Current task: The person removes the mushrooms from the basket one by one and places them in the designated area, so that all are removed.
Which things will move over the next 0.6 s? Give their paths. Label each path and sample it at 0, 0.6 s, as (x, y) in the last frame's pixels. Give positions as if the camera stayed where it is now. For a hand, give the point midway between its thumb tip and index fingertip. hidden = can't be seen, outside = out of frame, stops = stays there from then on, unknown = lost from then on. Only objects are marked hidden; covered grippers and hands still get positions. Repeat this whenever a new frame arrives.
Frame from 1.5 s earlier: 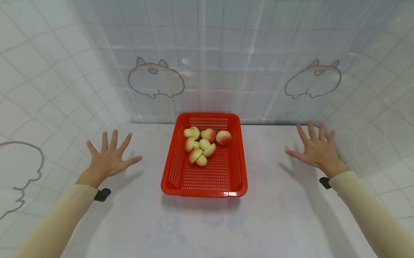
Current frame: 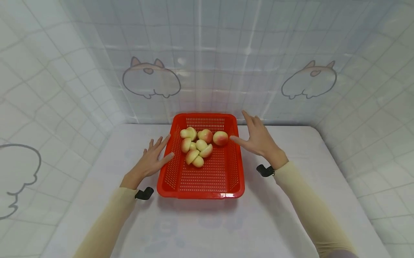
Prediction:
right hand: (232, 124) (203, 127)

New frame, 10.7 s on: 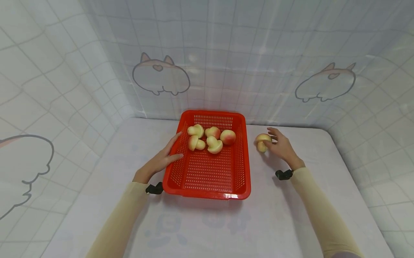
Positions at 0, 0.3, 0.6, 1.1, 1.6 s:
right hand: (261, 135) (262, 131) (260, 127) (252, 123) unknown

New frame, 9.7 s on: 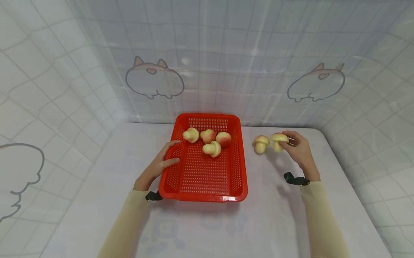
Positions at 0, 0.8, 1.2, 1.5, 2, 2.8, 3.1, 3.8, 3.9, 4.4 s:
right hand: (277, 137) (278, 144) (275, 143) (274, 141) (273, 140) (271, 132) (264, 125) (224, 122) (220, 123) unknown

